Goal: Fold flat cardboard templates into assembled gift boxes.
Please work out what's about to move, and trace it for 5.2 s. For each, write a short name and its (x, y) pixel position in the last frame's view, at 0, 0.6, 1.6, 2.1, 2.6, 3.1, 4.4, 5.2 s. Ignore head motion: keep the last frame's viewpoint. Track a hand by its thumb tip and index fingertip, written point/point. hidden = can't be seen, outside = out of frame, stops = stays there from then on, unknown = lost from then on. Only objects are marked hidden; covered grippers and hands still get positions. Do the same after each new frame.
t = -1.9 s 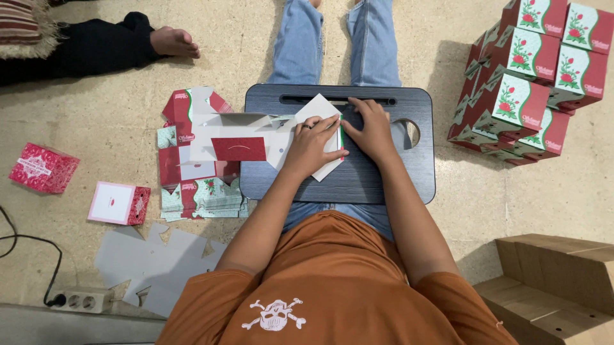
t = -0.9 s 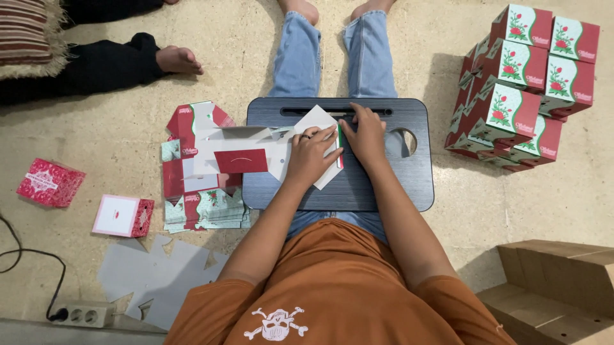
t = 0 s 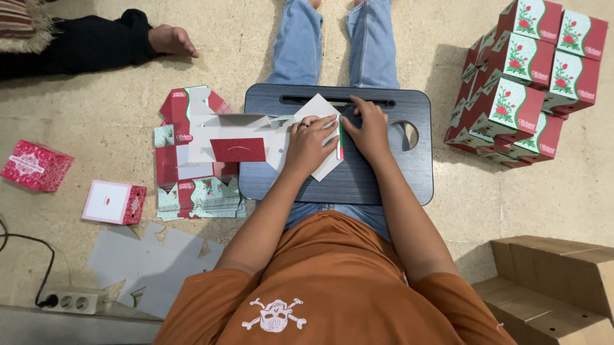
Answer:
red and mint floral cardboard gift box template: (269, 143) (268, 143) (283, 135) (285, 134) (281, 126) (287, 116) (289, 120) (293, 110)
left hand: (337, 137)/(338, 125) (329, 137)/(338, 124) (319, 134)/(328, 118) (317, 132)/(330, 119) (317, 127)/(333, 124) (299, 127)/(301, 114) (275, 134)/(271, 116) (333, 127)/(334, 124)
right hand: (342, 120)/(351, 98) (343, 136)/(349, 104) (342, 128)/(353, 105) (333, 120)/(333, 109) (343, 112)/(347, 107) (353, 108)/(356, 98) (349, 128)/(351, 122) (354, 125)/(358, 114)

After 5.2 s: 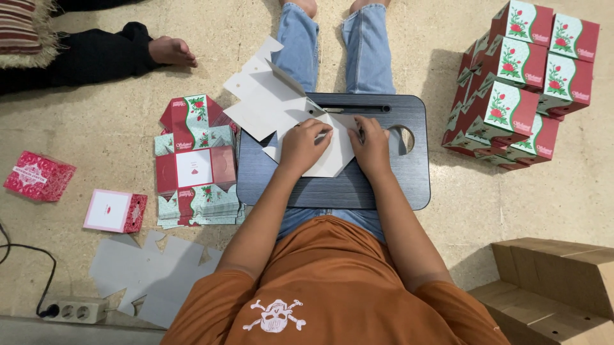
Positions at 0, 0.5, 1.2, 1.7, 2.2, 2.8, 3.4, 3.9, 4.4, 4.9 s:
left hand: (330, 133)/(331, 130) (331, 134)/(334, 116) (337, 141)/(331, 131) (337, 139)/(331, 131) (338, 139)/(332, 130) (337, 138)/(335, 125) (332, 134)/(336, 123) (333, 139)/(336, 128) (334, 143)/(335, 129) (334, 143)/(333, 135)
right hand: (350, 131)/(355, 120) (352, 139)/(345, 129) (355, 150)/(346, 138) outside/(548, 276) (481, 177)/(471, 190) (404, 91)/(402, 114) (343, 123)/(343, 121) (342, 128)/(342, 126) (338, 123)/(338, 123) (333, 120)/(333, 119)

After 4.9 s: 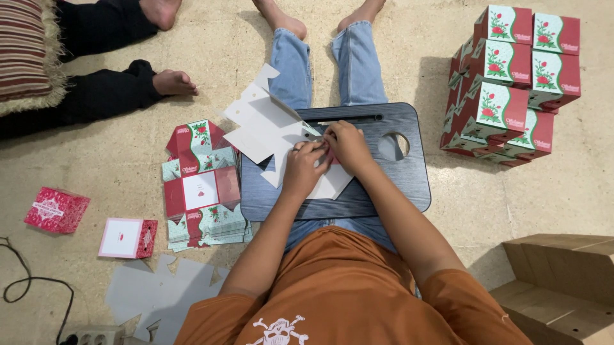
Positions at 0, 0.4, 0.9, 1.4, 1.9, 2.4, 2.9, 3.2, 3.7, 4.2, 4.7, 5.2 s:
right hand: (327, 136)/(326, 135) (327, 136)/(328, 136) (350, 157)/(353, 156) (337, 150)/(340, 149) (329, 142)/(330, 141) (338, 148)/(340, 146) (352, 163)/(358, 161) (338, 151)/(342, 151) (327, 139)/(334, 142) (330, 141)/(333, 139) (343, 152)/(340, 143) (355, 151)/(353, 139)

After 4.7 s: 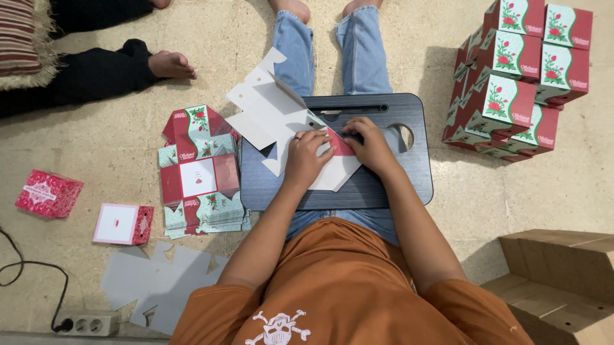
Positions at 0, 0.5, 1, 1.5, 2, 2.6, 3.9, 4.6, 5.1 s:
red and mint floral cardboard gift box template: (289, 119) (285, 124) (288, 124) (290, 124) (300, 138) (310, 133) (332, 117) (338, 109) (339, 110)
left hand: (333, 146)/(330, 138) (335, 140)/(330, 136) (331, 132)/(327, 134) (328, 131)/(327, 131) (216, 112)/(223, 109) (240, 155)/(235, 145) (265, 118)/(266, 107) (272, 126)/(283, 111) (312, 141)/(301, 139)
right hand: (346, 140)/(344, 131) (358, 139)/(357, 127) (341, 134)/(343, 123) (349, 146)/(338, 131) (361, 135)/(356, 123) (379, 128)/(381, 103) (331, 159)/(336, 134) (347, 136)/(347, 116) (347, 133)/(346, 117)

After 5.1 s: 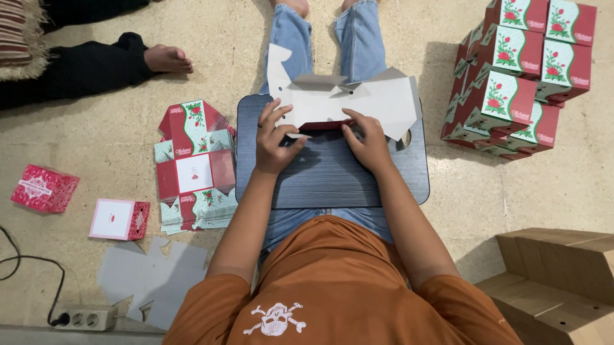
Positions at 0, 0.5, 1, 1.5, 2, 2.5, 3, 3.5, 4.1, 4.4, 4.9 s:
red and mint floral cardboard gift box template: (336, 103) (336, 109) (340, 110) (341, 112) (339, 112) (342, 113) (346, 111) (349, 108) (347, 107) (333, 94) (339, 101)
left hand: (308, 135)/(297, 133) (306, 120)/(299, 104) (317, 123)/(315, 107) (310, 120)/(307, 121) (310, 121)/(305, 122) (314, 124)/(315, 111) (313, 127)/(321, 108) (308, 122)/(315, 112) (309, 121)/(315, 110) (289, 114)/(295, 101) (299, 117)/(305, 107)
right hand: (344, 127)/(343, 111) (345, 130)/(341, 118) (344, 130)/(339, 119) (345, 131)/(336, 128) (342, 141)/(332, 134) (330, 140)/(322, 130) (339, 133)/(332, 112) (348, 130)/(334, 116) (386, 123)/(377, 108) (378, 125)/(364, 108) (359, 124)/(351, 115)

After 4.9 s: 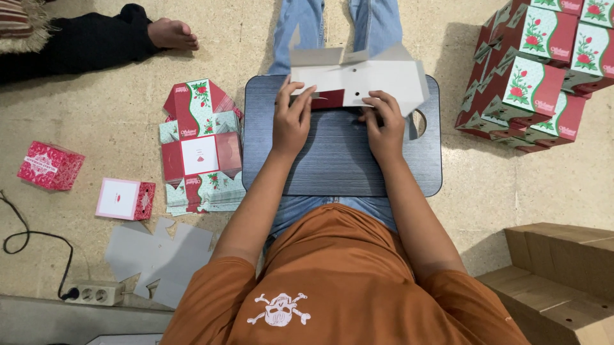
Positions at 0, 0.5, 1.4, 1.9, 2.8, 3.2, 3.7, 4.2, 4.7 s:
red and mint floral cardboard gift box template: (351, 81) (370, 83) (359, 76) (358, 94) (365, 128) (362, 111) (355, 100) stops
left hand: (308, 97)/(315, 87) (328, 109)/(335, 103) (323, 111)/(325, 97) (273, 96)/(284, 77) (348, 121)/(352, 81) (339, 117)/(328, 77) (338, 112)/(309, 70) (338, 111)/(306, 70) (347, 132)/(300, 70)
right hand: (371, 107)/(364, 97) (363, 109)/(358, 94) (339, 123)/(335, 101) (348, 122)/(355, 118) (358, 112)/(354, 98) (368, 111)/(357, 100) (370, 102)/(381, 78) (371, 93)/(381, 70) (361, 102)/(373, 80)

